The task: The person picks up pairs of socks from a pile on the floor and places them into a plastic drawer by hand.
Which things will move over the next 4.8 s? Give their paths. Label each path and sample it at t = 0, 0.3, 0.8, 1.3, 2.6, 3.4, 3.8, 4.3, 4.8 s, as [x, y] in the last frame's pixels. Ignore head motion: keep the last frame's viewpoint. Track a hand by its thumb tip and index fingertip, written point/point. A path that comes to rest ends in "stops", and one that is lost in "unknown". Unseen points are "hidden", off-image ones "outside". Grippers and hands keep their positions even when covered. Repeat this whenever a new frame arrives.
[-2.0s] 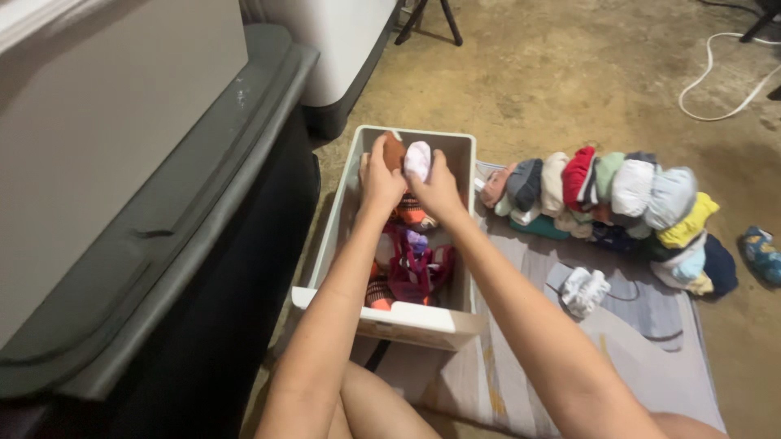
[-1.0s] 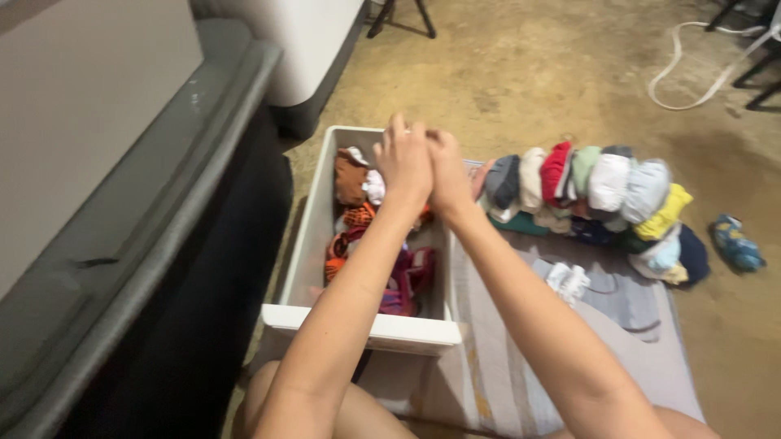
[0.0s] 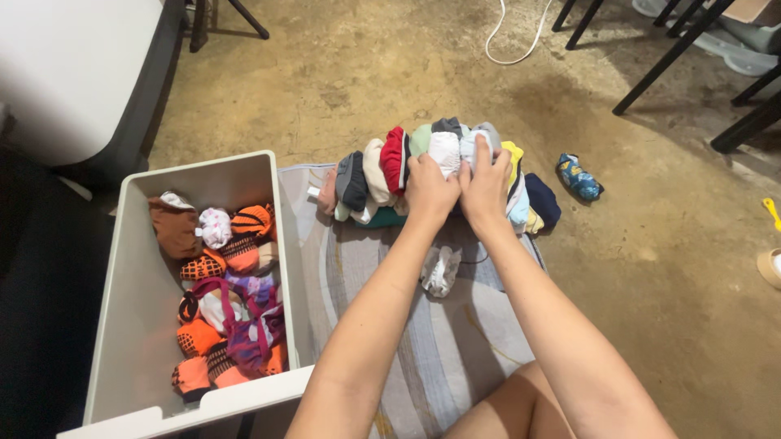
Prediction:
bright white rolled sock: [444, 151] [432, 151] [302, 199] [175, 263] [169, 282] stops
light blue rolled sock: [473, 148] [468, 150] [323, 203] [205, 249] [203, 273] stops
crumpled white patterned sock: [441, 271] [441, 271] [441, 271] [441, 271] [441, 271] [435, 258] [393, 229] [273, 230] [212, 191]
light gray rolled sock: [489, 134] [489, 134] [489, 134] [489, 134] [489, 134] [482, 154] [489, 166] [324, 223] [245, 182]
left hand: [455, 173]/[428, 163] [444, 161]/[417, 161] [318, 213]/[313, 199] [200, 270]/[152, 250] [388, 240]/[387, 222] [436, 266]/[424, 244] [392, 229]/[374, 212] [274, 235]/[257, 209] [224, 201]/[191, 175]
right hand: [462, 165]/[480, 135] [465, 159]/[486, 132] [320, 209]/[344, 165] [214, 264]/[221, 224] [429, 216]/[431, 209] [488, 165]/[513, 153] [502, 179]/[499, 177] [335, 244]/[328, 214] [247, 202]/[261, 165]

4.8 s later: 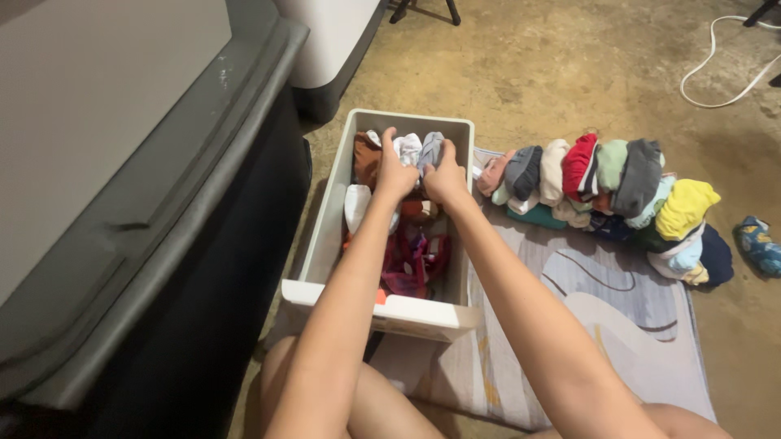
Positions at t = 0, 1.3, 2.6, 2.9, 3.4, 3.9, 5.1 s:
crumpled white patterned sock: [408, 150] [413, 180] stops
light gray rolled sock: [431, 151] [442, 186] stops
red rolled sock: [580, 167] [580, 167] [606, 164] [525, 193] [362, 241] hidden [346, 275]
long gray rolled sock: [638, 177] [638, 177] [635, 182] [556, 208] [373, 246] [377, 243] [376, 283]
left hand: [412, 162]/[394, 132] [590, 197]/[583, 190] [599, 185]/[580, 151] [523, 215]/[499, 174] [359, 261]/[356, 228] [356, 265]/[355, 253] [570, 194]/[567, 163]
right hand: [428, 169]/[450, 142] [610, 203]/[602, 195] [623, 196]/[659, 182] [543, 227]/[575, 184] [367, 273]/[370, 233] [372, 284]/[367, 254] [589, 181]/[613, 166]

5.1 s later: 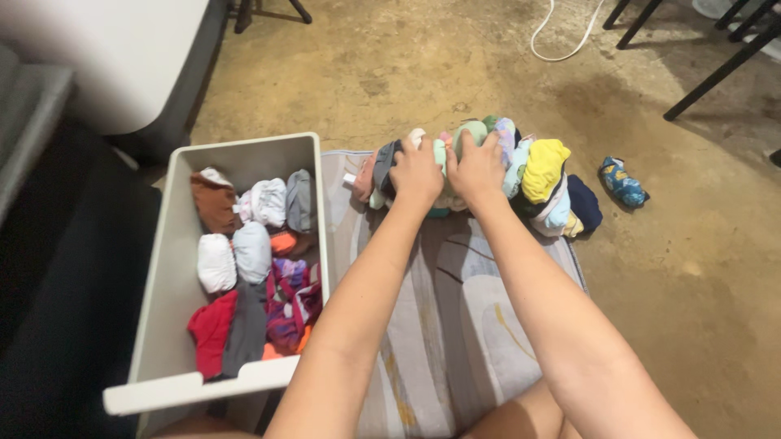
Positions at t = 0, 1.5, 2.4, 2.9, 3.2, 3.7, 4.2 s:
cream rolled sock: [416, 139] [267, 268] [271, 314] stops
sage green rolled sock: [470, 135] [286, 265] [293, 285] [299, 300] stops
mint green rolled sock: [439, 154] [439, 154] [439, 154] [439, 154] [441, 158] [445, 168] [359, 270]
peach orange rolled sock: [460, 168] [460, 168] [460, 168] [460, 168] [457, 152] [464, 163] [388, 270]
left hand: [436, 169]/[424, 139] [275, 293]/[263, 252] [322, 260]/[322, 234] [452, 199]/[441, 179] [453, 175]/[428, 159] [449, 162]/[429, 164] [366, 273]/[348, 238]
right hand: [448, 153]/[464, 132] [277, 292]/[292, 237] [338, 293]/[323, 268] [471, 195]/[475, 183] [459, 174]/[463, 162] [462, 177]/[475, 157] [391, 282]/[404, 266]

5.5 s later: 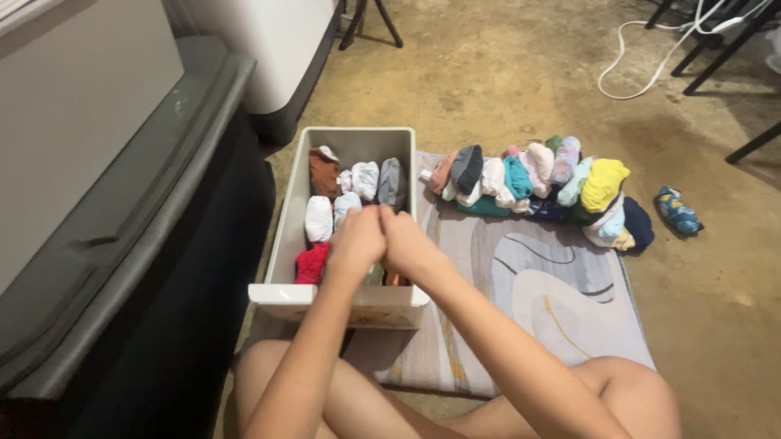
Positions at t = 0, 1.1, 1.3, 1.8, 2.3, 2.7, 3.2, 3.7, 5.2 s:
lavender patterned rolled sock: [565, 160] [569, 152] [567, 164] [536, 157] [366, 189] [366, 194] [365, 200] [364, 207] [364, 207]
yellow rolled sock: [603, 184] [606, 178] [609, 171] [567, 153] [384, 174] [386, 202] [377, 194] [382, 205] [382, 205]
left hand: [376, 231]/[375, 223] [574, 182]/[574, 156] [573, 178]/[558, 151] [549, 180]/[543, 133] [379, 213]/[373, 181] [377, 226]/[381, 216] [369, 193]/[368, 181] [471, 158]/[468, 138] [476, 189]/[468, 157]
right hand: [378, 247]/[379, 208] [589, 188]/[610, 176] [604, 174]/[626, 162] [559, 156]/[575, 132] [379, 189]/[393, 166] [380, 233]/[383, 204] [378, 195]/[384, 170] [499, 170]/[501, 160] [483, 188]/[488, 177]

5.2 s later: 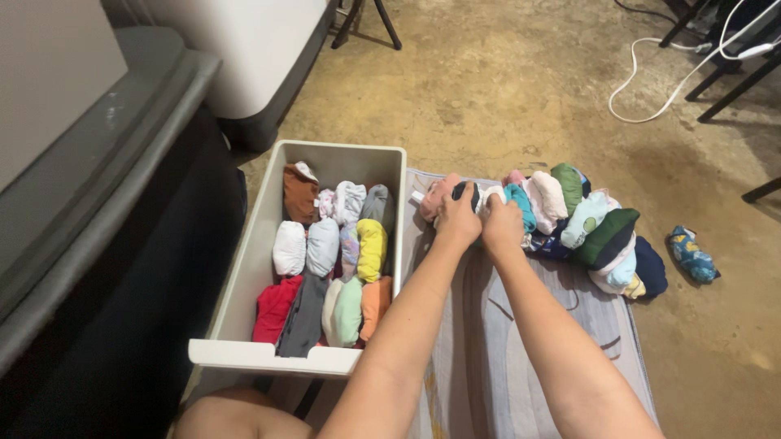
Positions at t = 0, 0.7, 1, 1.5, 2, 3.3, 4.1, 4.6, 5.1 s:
charcoal rolled sock: [465, 193] [402, 217] [288, 265] [273, 284] [259, 300] [273, 304] stops
off-white rolled sock: [493, 196] [436, 194] [323, 245] [305, 291] [329, 299] [304, 303] stops
pale aqua rolled sock: hidden hidden [448, 208] [448, 208] [448, 208] [469, 191] [334, 232] [342, 286] [353, 290]
pinkish white rolled sock: hidden hidden [467, 214] [467, 214] [467, 214] [484, 197] [366, 238] [368, 266] [370, 290]
left hand: [477, 217]/[469, 180] [407, 225]/[397, 168] [307, 274]/[295, 236] [289, 285]/[286, 280] [316, 267]/[309, 257] [479, 206]/[459, 174] [353, 251]/[335, 193] [340, 295]/[348, 279] [346, 288]/[346, 279]
right hand: [484, 214]/[490, 202] [432, 212]/[450, 167] [319, 258]/[328, 219] [308, 315]/[315, 266] [329, 266]/[339, 252] [477, 207]/[500, 194] [359, 249]/[365, 197] [361, 289]/[361, 286] [370, 290]/[368, 289]

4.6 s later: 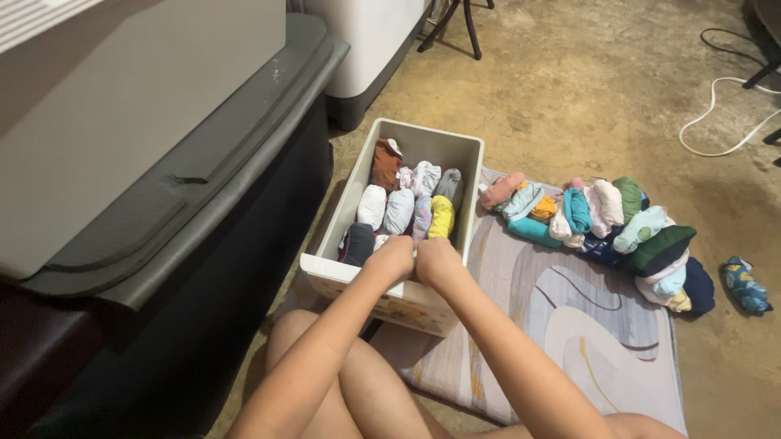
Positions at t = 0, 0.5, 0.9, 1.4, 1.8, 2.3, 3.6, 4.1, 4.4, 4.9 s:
pinkish white rolled sock: [450, 229] [445, 252] [442, 268] stops
dusty pink rolled sock: [502, 189] [502, 189] [502, 189] [510, 192] [515, 194] [525, 177] [372, 182] [369, 184] [372, 201] [372, 201]
pale blue striped rolled sock: [522, 200] [522, 200] [522, 200] [522, 200] [531, 200] [539, 190] [396, 203] stops
left hand: [406, 263]/[414, 253] [409, 261]/[409, 254] [426, 238]/[422, 219] [524, 195]/[518, 180] [517, 212]/[500, 187] [530, 193]/[531, 170] [383, 200]/[380, 195] [378, 214]/[376, 202] [452, 188]/[455, 173] [532, 195]/[526, 182]
right hand: [423, 263]/[423, 261] [431, 265]/[428, 265] [449, 233]/[446, 221] [532, 214]/[537, 212] [519, 208]/[547, 199] [532, 205]/[528, 198] [390, 215]/[402, 184] [392, 222]/[403, 191] [442, 208]/[441, 183] [534, 238]/[533, 213]

